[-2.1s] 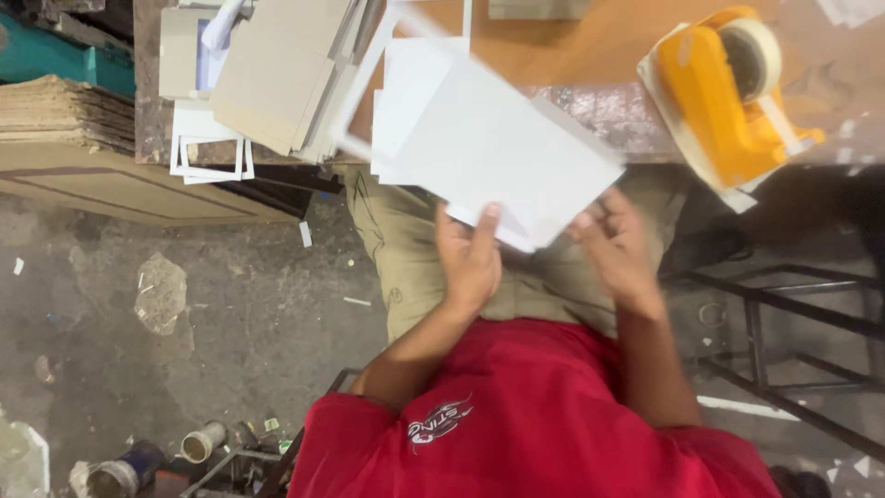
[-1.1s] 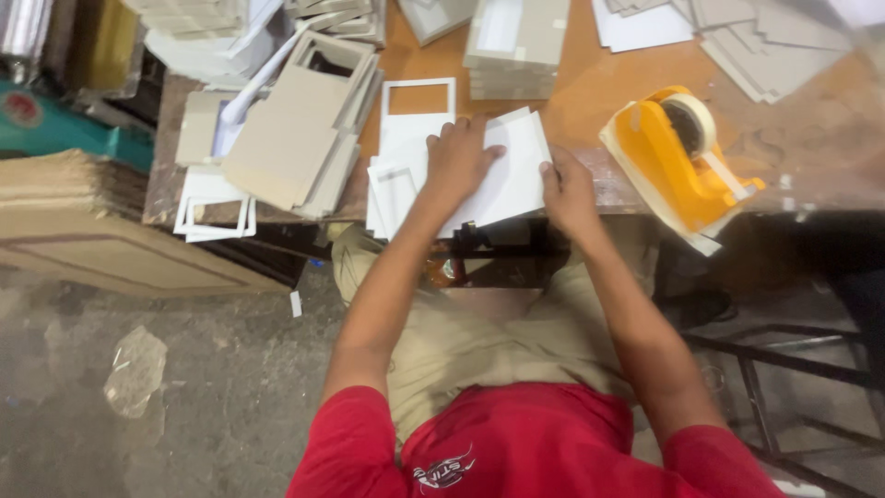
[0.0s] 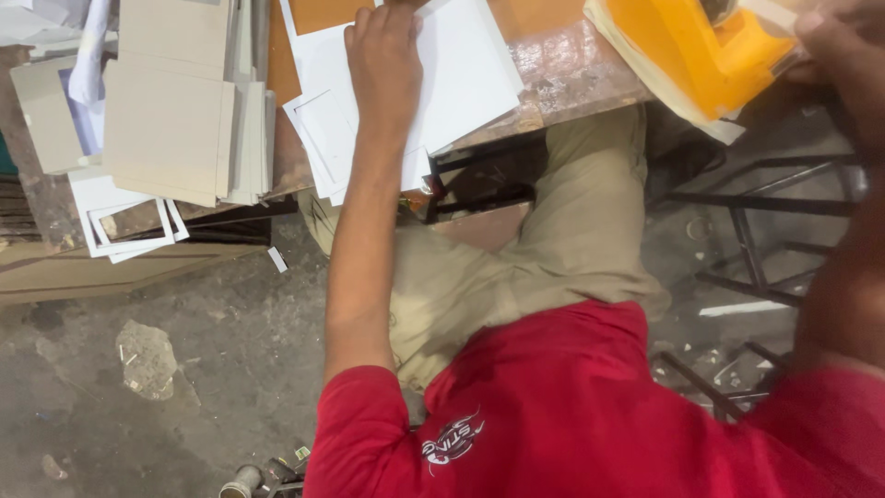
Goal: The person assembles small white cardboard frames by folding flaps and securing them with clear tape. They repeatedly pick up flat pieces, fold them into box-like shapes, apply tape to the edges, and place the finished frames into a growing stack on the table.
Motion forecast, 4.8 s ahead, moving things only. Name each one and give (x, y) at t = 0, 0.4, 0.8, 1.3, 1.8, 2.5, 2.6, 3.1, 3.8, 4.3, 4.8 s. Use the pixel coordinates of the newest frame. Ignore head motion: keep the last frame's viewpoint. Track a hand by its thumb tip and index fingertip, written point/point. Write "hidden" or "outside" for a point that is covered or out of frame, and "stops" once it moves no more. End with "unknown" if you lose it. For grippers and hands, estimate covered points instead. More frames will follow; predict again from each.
small piece of tape: hidden hidden hidden (748, 101) (550, 69) (551, 72) (552, 73) (545, 76) (540, 73) (538, 81) (534, 86)
left hand: (415, 21)/(414, 12) (412, 20)/(410, 16) (413, 17)/(409, 12) (449, 25)/(433, 17) (474, 65)/(462, 54) (472, 76)/(467, 71) (473, 77)/(467, 72) stops
right hand: (810, 38)/(797, 35) (803, 90)/(833, 58) (807, 93)/(828, 79) (753, 111)/(800, 60) (567, 59)/outside (563, 66)/outside (564, 68)/outside (560, 67)/outside (555, 67)/outside (548, 78)/(511, 5) (543, 89)/(508, 21)

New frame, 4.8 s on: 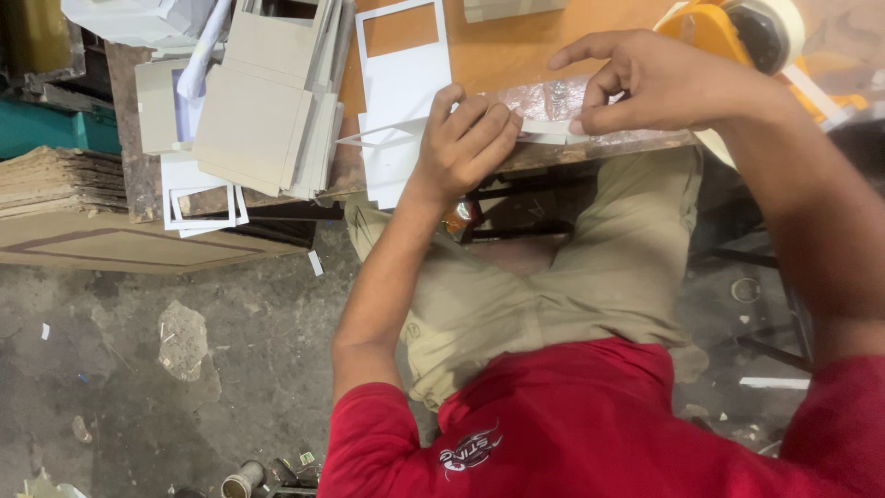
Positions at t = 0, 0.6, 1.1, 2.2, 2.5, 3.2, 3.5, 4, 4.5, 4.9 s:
white and grey cardboard box blank with window: (466, 131) (468, 128) (477, 164) (479, 172) (479, 176) (477, 178) (473, 176) (471, 180) (478, 173) (477, 172)
small piece of tape: (571, 130) (533, 14) (507, 60) (511, 81) hidden hidden hidden hidden hidden hidden
small piece of tape: hidden hidden hidden hidden hidden hidden hidden (826, 160) (725, 166) (608, 152)
left hand: (515, 121)/(513, 116) (464, 81)/(455, 77) (488, 85)/(492, 74) (499, 87)/(506, 76) (502, 93)/(510, 81) (497, 95)/(508, 87) (493, 96)/(504, 86) (492, 96)/(503, 84) (498, 87)/(511, 82) (559, 127)/(561, 112)
right hand: (579, 133)/(554, 72) (581, 81)/(587, 46) (526, 94)/(527, 81) (520, 97)/(521, 90) (511, 96)/(517, 87) (805, 113)/(799, 114) (820, 132)/(811, 132) (841, 173)/(847, 165) (701, 188)/(714, 168) (611, 168)/(614, 153)

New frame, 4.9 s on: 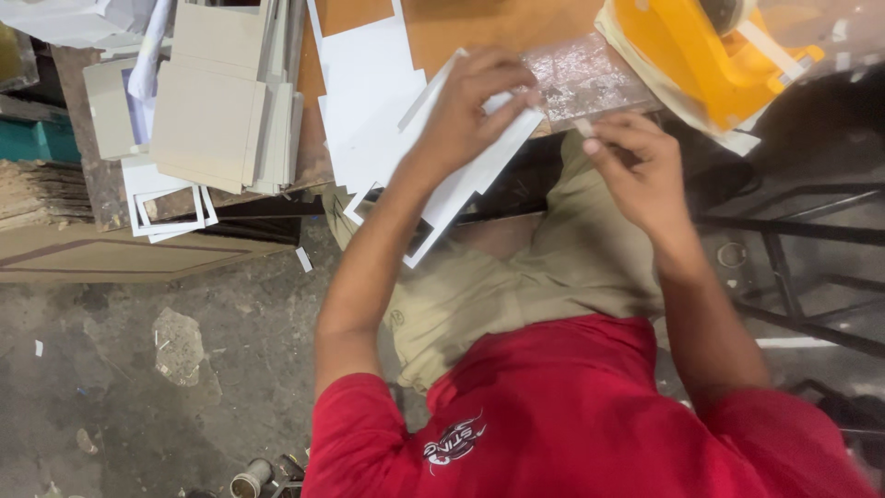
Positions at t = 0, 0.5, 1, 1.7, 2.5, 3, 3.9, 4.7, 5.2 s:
white and grey cardboard box blank with window: (449, 159) (440, 148) (437, 144) (440, 121) (452, 149) (446, 155) (481, 141) (506, 156) (520, 156)
small piece of tape: (584, 127) (575, 124) (566, 121) (586, 135) (576, 177) (571, 179) (527, 43) (474, 59) (478, 73)
left hand: (531, 106)/(532, 90) (560, 147)/(560, 134) (552, 137)/(550, 98) (530, 135)/(516, 138) (538, 178)/(514, 179) (534, 181)/(513, 183) (447, 93)/(459, 79) (464, 62)/(467, 48) (461, 75)/(466, 62)
right hand: (588, 144)/(590, 128) (570, 147)/(569, 127) (580, 125)/(601, 97) (605, 134)/(596, 111) (601, 166)/(584, 138) (595, 169)/(581, 140) (565, 123)/(571, 103) (494, 79)/(494, 64) (493, 82)/(497, 74)

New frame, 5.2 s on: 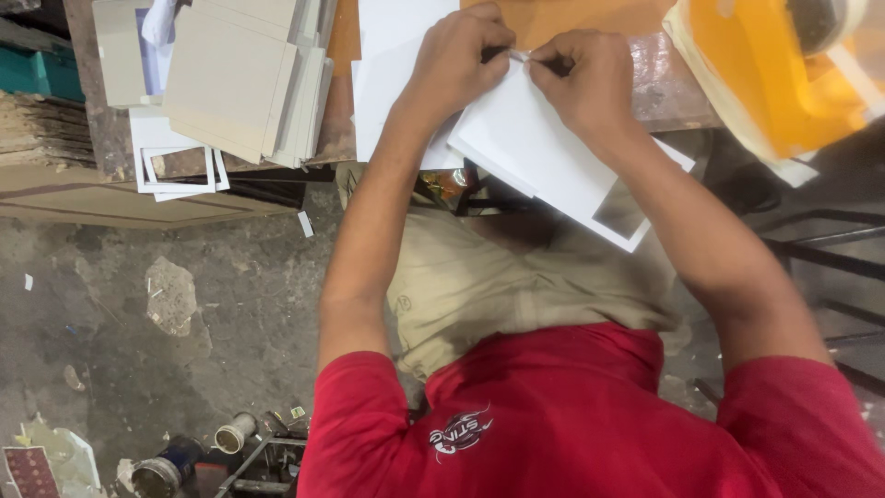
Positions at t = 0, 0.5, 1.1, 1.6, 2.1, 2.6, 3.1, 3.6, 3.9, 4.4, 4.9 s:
white and grey cardboard box blank with window: (553, 149) (566, 148) (565, 144) (562, 145) (563, 144) (562, 146) (556, 141) (571, 130) (569, 109) (572, 57) (508, 120)
small piece of tape: hidden hidden hidden hidden hidden hidden hidden hidden (802, 165) (706, 127) (608, 89)
small piece of tape: hidden hidden hidden hidden hidden hidden hidden hidden (831, 164) (788, 115) (742, 62)
left hand: (500, 55)/(506, 42) (501, 56)/(508, 41) (497, 54)/(501, 43) (495, 52)/(499, 42) (494, 50)/(499, 40) (492, 53)/(494, 42) (485, 50)/(489, 41) (519, 76)/(549, 45) (543, 52)/(557, 40) (500, 20)/outside (499, 57)/(493, 31)
right hand: (534, 66)/(539, 59) (844, 128)/(855, 111) (844, 160)/(863, 139) (845, 171)/(870, 149) (842, 182)/(875, 157) (845, 186)/(884, 160) unknown

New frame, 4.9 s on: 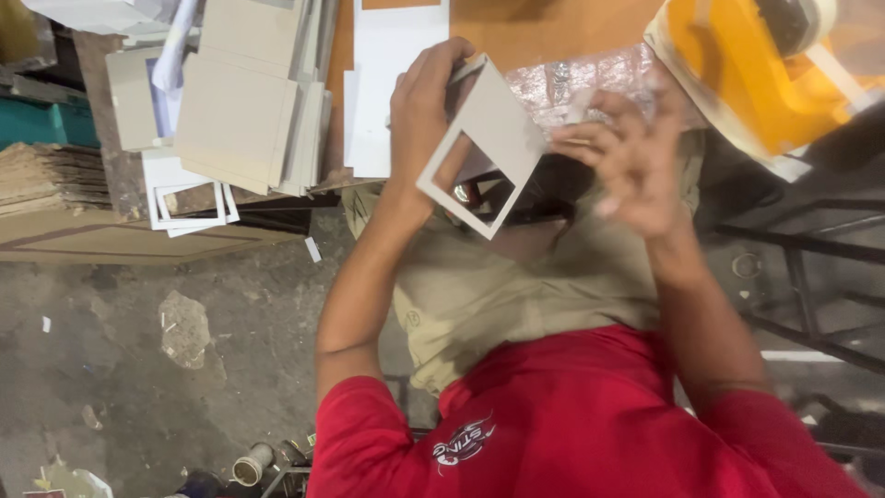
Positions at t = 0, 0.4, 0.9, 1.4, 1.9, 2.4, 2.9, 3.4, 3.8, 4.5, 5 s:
white and grey cardboard box blank with window: (487, 138) (512, 162) (531, 166) (530, 173) (531, 180) (525, 181) (524, 174) (532, 126) (540, 96) (509, 129) (510, 130)
small piece of tape: (581, 105) (608, 123) (595, 152) (569, 150) (558, 158) (555, 157) (523, 109) (492, 64) (485, 49) hidden hidden
small piece of tape: (705, 76) (663, 35) (681, 30) (639, 31) (628, 33) (622, 37) (596, 30) (648, 15) hidden hidden hidden
left hand: (475, 79)/(467, 55) (530, 145)/(530, 124) (533, 148)/(529, 133) (528, 166)/(522, 161) (529, 176)/(524, 170) (526, 175)/(521, 172) (536, 175)/(527, 166) (467, 89)/(461, 89) (476, 72)/(471, 76) (486, 86)/(486, 65) (487, 87)/(493, 74)
right hand: (586, 192)/(661, 74) (601, 137)/(670, 55) (589, 144)/(686, 43) (588, 141)/(641, 43) (584, 151)/(634, 43) (583, 153)/(628, 46) (563, 157)/(602, 28) (726, 119)/(656, 21) (546, 128)/(613, 47) (549, 120)/(597, 47) (558, 118)/(592, 49)

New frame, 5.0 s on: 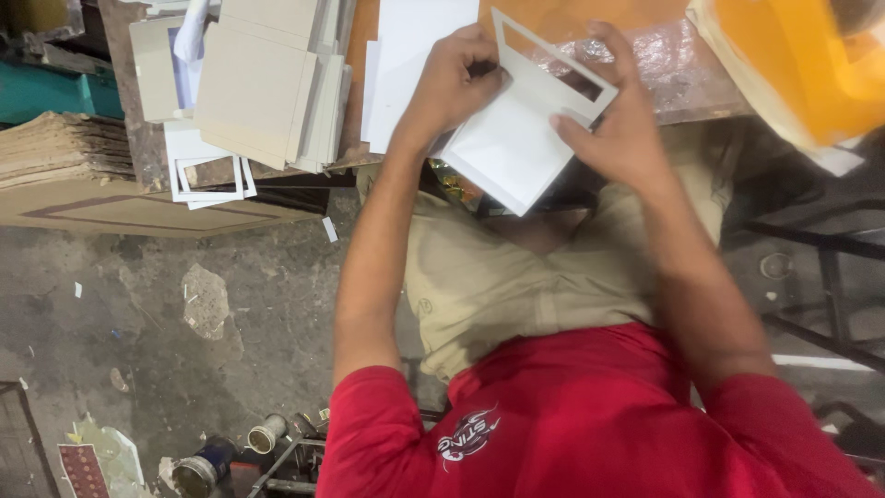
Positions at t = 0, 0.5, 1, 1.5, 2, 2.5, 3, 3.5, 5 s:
white and grey cardboard box blank with window: (526, 118) (516, 131) (509, 150) (511, 147) (517, 150) (517, 154) (515, 156) (514, 160) (540, 113)
small piece of tape: hidden (609, 97) (612, 125) (617, 122) (610, 129) (598, 142) (598, 142) (587, 138) hidden
left hand: (503, 73)/(511, 59) (508, 72)/(506, 55) (493, 93)/(491, 64) (486, 104)/(479, 71) (490, 110)/(490, 84) (498, 113)/(498, 86) (497, 112)/(498, 89) (492, 127)/(493, 105) (527, 53)/(540, 32)
right hand: (576, 107)/(615, 34) (625, 95)/(661, 34) (627, 121)/(629, 52) (630, 131)/(625, 125) (617, 129)/(625, 60) (607, 139)/(595, 68) (604, 139)/(592, 70) (594, 138)/(592, 82) (562, 73)/(561, 60)

